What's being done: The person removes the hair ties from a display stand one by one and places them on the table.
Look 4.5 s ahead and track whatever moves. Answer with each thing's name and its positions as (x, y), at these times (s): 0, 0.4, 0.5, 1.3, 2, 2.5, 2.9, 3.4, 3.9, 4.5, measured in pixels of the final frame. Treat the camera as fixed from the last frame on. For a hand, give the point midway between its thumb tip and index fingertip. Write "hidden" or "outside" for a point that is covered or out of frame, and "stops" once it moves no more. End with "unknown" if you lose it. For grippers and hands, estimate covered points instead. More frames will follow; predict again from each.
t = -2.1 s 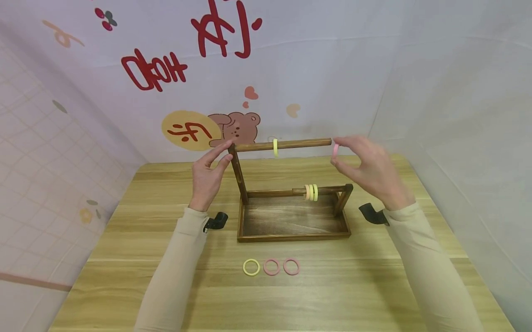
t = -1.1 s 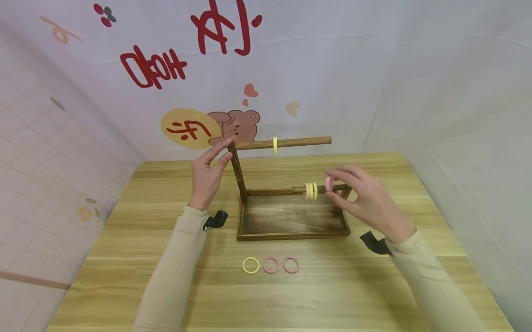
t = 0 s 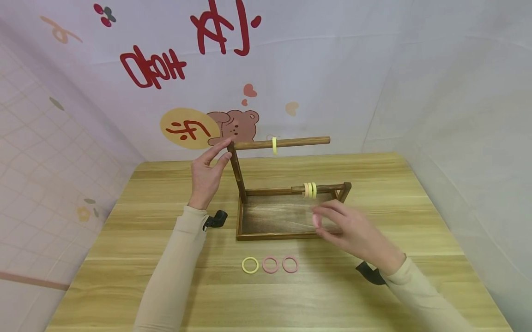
pink hair tie: (317, 220) (311, 233) (310, 235) (307, 251) (306, 258) stops
right hand: (315, 221) (309, 235) (308, 238) (307, 255) (306, 262) (305, 264) (305, 266) (305, 267) (305, 267) (301, 252)

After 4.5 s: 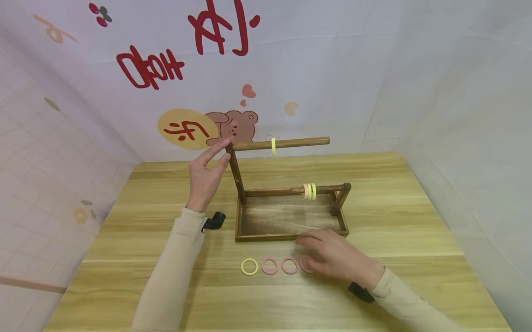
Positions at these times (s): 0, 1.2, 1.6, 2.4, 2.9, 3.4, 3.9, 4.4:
right hand: (301, 254) (304, 176) (295, 159) (281, 147) (275, 146) stops

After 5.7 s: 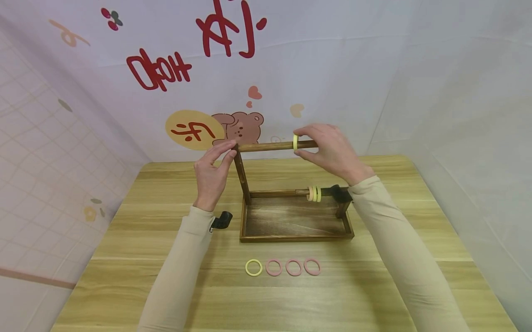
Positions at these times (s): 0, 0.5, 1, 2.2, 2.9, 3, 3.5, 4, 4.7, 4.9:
yellow hair tie: (295, 142) (301, 141) (307, 140) (324, 141) (334, 141) (334, 140) (341, 140) (343, 145) (342, 162) (341, 168)
right hand: (296, 142) (302, 141) (308, 141) (324, 141) (334, 141) (334, 141) (342, 140) (347, 145) (345, 163) (344, 170)

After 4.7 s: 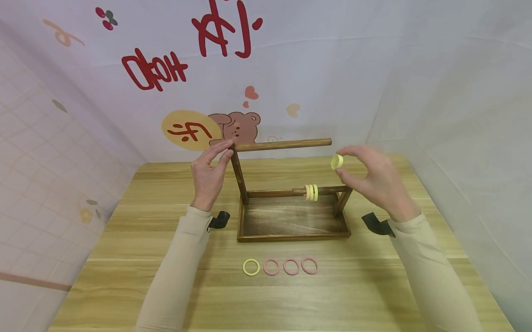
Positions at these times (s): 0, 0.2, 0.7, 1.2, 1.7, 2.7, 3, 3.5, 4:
yellow hair tie: (338, 161) (337, 168) (334, 184) (333, 207) (328, 227) (327, 256) (328, 261) stops
right hand: (341, 163) (340, 169) (336, 186) (335, 210) (328, 229) (327, 260) (326, 264) stops

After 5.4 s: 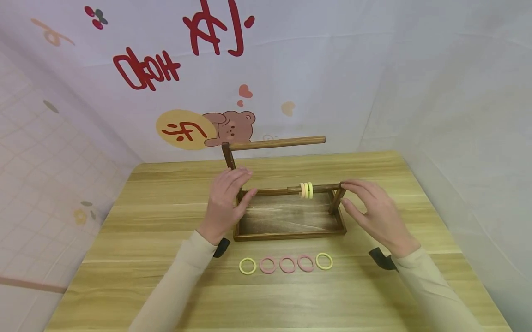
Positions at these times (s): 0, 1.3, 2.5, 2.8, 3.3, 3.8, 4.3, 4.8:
pale orange hair tie: (303, 190) (303, 190) (303, 189) (302, 189) (297, 190) (284, 192) (269, 196) (257, 207)
left hand: (254, 182) (300, 192) (305, 190) (305, 191) (300, 191) (288, 193) (273, 197) (262, 210)

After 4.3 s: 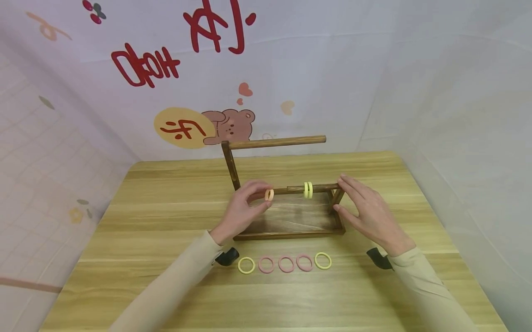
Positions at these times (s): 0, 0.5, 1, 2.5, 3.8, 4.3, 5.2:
pale orange hair tie: (269, 195) (257, 206) (242, 219) (226, 260) stops
left hand: (273, 196) (261, 209) (247, 222) (230, 264) (235, 255) (247, 240) (274, 207)

